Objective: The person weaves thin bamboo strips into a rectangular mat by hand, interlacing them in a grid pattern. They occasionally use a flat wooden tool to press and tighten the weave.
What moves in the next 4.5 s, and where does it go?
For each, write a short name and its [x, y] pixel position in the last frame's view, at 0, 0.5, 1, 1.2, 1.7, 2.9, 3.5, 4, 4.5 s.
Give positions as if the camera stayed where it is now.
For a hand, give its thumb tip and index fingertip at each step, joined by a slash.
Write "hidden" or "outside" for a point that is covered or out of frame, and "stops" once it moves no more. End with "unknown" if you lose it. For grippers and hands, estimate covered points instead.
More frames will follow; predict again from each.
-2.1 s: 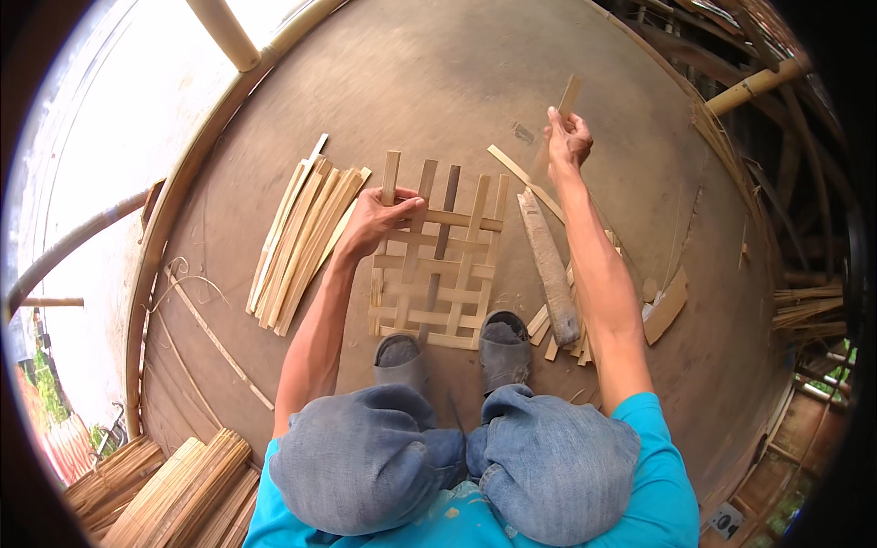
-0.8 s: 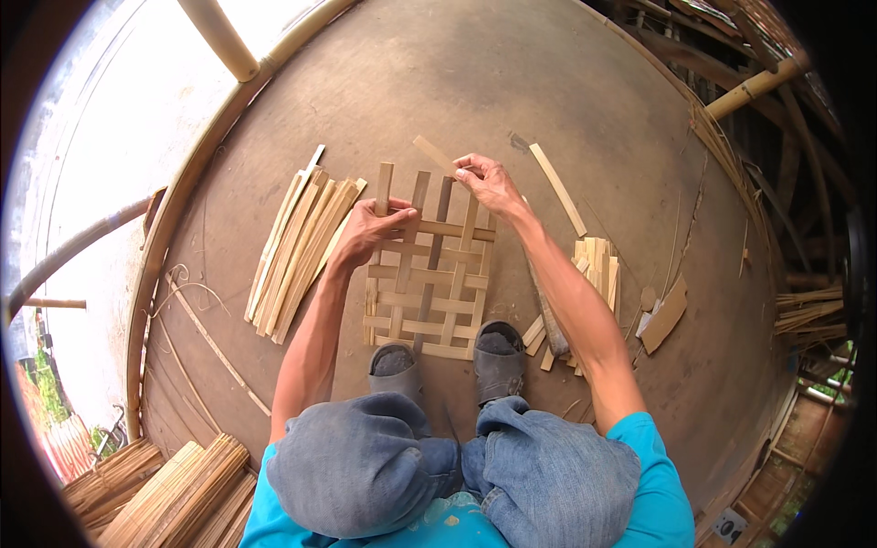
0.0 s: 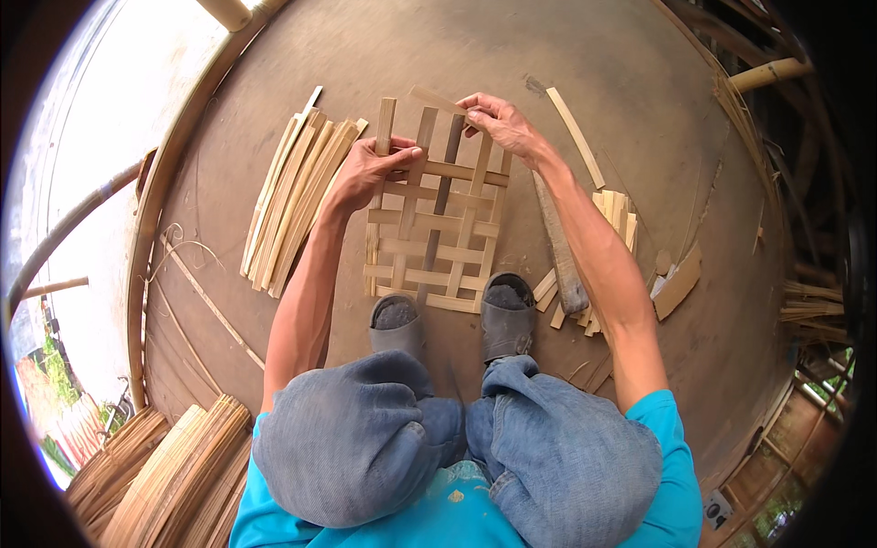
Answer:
left hand: [418, 149]/[416, 152] [419, 150]/[416, 151] [419, 151]/[415, 152] [419, 153]/[417, 152] [418, 152]/[417, 154] [400, 116]/[410, 131] [397, 121]/[406, 137] [401, 121]/[409, 134] [400, 122]/[399, 124]
right hand: [467, 112]/[456, 112] [470, 114]/[457, 114] [453, 120]/[453, 122] [434, 117]/[443, 121] [425, 116]/[442, 115] [511, 141]/[515, 130] [503, 128]/[503, 132] [506, 127]/[507, 130] [499, 126]/[504, 119]

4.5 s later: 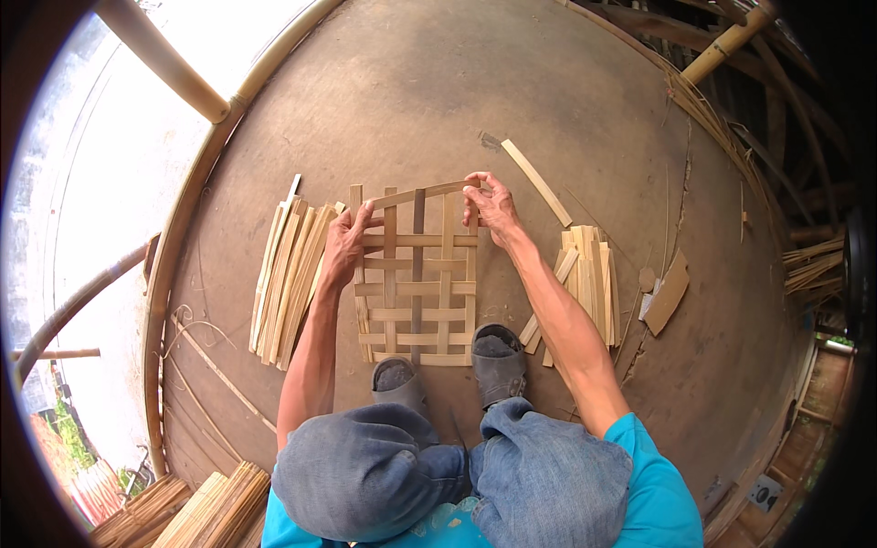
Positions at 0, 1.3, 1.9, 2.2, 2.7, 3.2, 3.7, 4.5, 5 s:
thin tan bamboo strip: [422, 193] [432, 191] [420, 201] [426, 202] [412, 202] [416, 212] [418, 216] stops
left hand: [371, 203]/[372, 203] [438, 179]/[433, 168] [452, 209]/[448, 196] [421, 189]/[420, 169] [380, 192]/[382, 203] [382, 201]/[384, 211] [384, 207]/[385, 216] stops
right hand: [463, 189]/[467, 181] [466, 190]/[468, 183] [466, 201]/[473, 193] [469, 199]/[474, 194] [458, 201]/[464, 199] [453, 211]/[466, 210] [454, 217]/[464, 214] [453, 218]/[460, 225] [472, 217]/[481, 209]

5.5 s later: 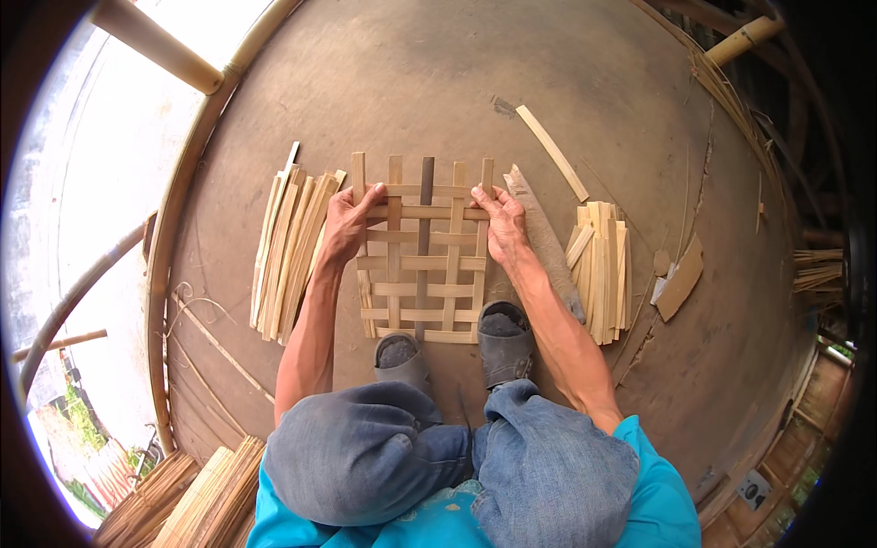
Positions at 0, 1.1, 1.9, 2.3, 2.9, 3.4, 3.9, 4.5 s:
thin pale bamboo strip: [554, 152] [554, 152] [554, 152] [554, 152] [554, 152] [558, 152] [456, 133] [437, 138]
left hand: [383, 186]/[388, 192] [377, 180]/[383, 193] [373, 180]/[379, 192] [373, 181]/[381, 192] [372, 179]/[381, 190] [395, 178]/[393, 170] stops
right hand: [473, 191]/[478, 187] [472, 188]/[478, 186] [473, 187]/[476, 180] [475, 186]/[477, 180] [484, 179]/[487, 180] [560, 162]/[567, 160] [464, 142]/[460, 135] [447, 144]/[443, 139]

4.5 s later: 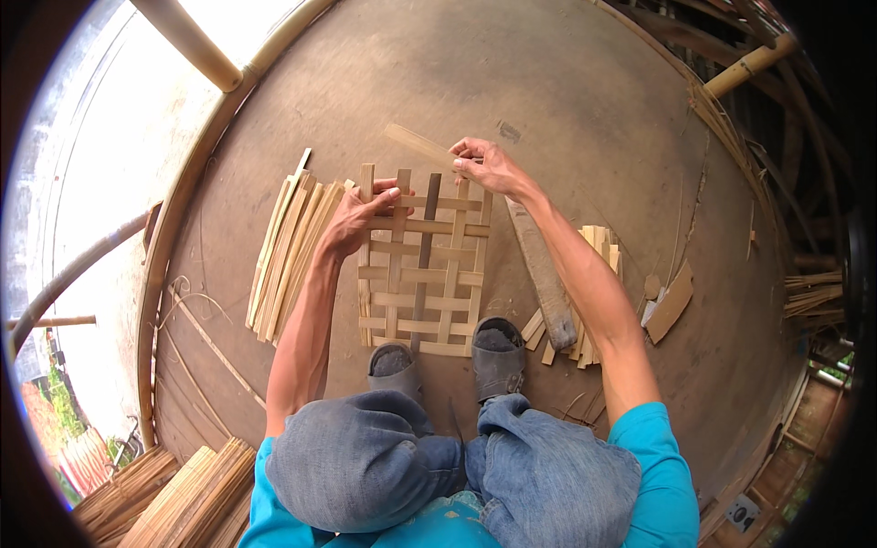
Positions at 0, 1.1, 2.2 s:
right hand: [452, 163]/[449, 158] [443, 165]/[448, 169] [433, 168]/[447, 174]

